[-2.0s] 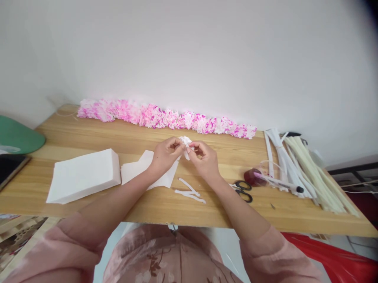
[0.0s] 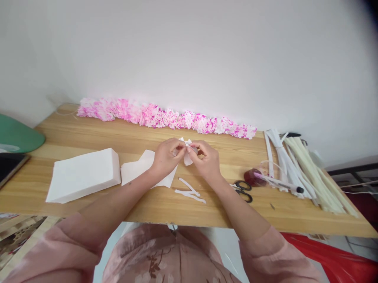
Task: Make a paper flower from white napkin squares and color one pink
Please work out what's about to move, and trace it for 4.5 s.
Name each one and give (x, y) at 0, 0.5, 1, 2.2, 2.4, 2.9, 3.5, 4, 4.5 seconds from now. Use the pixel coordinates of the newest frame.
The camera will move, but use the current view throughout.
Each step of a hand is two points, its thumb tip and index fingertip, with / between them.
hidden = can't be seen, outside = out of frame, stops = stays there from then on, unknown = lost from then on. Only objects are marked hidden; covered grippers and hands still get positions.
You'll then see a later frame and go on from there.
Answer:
white paper napkin flower: (187, 150) (188, 151) (188, 150) (184, 146) (183, 144) (184, 143) stops
left hand: (185, 148)/(184, 152) (186, 144)/(183, 148) (184, 146)/(183, 149) (183, 140)/(180, 144) (182, 138)/(179, 142) (183, 141)/(176, 134) (183, 148)/(185, 148) (185, 148)/(183, 151) (186, 147)/(183, 149)

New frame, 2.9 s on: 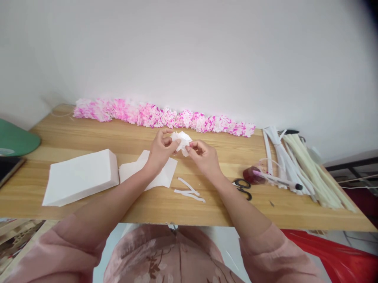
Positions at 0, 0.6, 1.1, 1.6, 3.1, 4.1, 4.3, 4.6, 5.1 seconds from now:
left hand: (181, 140)/(174, 134) (181, 147)/(184, 147) (184, 147)/(181, 150) (184, 146)/(181, 149) (184, 147)/(182, 150) (183, 146)/(179, 137) (179, 145)/(178, 135) (179, 148)/(181, 134) (179, 145)/(177, 129)
right hand: (187, 147)/(187, 150) (190, 146)/(187, 151) (188, 149)/(183, 150) (189, 147)/(184, 148) (189, 148)/(185, 149) (188, 148)/(186, 143) (188, 146)/(193, 131) (188, 145)/(189, 138) (187, 148)/(186, 146)

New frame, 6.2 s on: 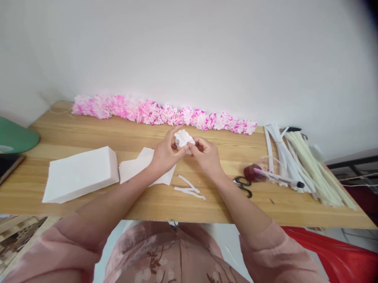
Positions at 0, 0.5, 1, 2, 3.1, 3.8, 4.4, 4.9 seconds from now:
left hand: (186, 146)/(181, 126) (181, 142)/(177, 126) (183, 144)/(181, 128) (184, 144)/(185, 146) stops

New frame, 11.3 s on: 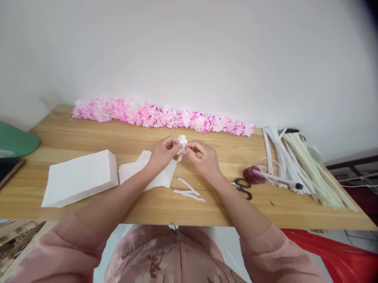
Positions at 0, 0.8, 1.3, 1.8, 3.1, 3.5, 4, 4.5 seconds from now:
right hand: (188, 148)/(184, 149) (189, 144)/(189, 147) (188, 148)/(187, 151) (190, 144)/(191, 146) (191, 143)/(192, 146) (188, 147)/(186, 148) (191, 142)/(191, 145) (188, 147)/(186, 148)

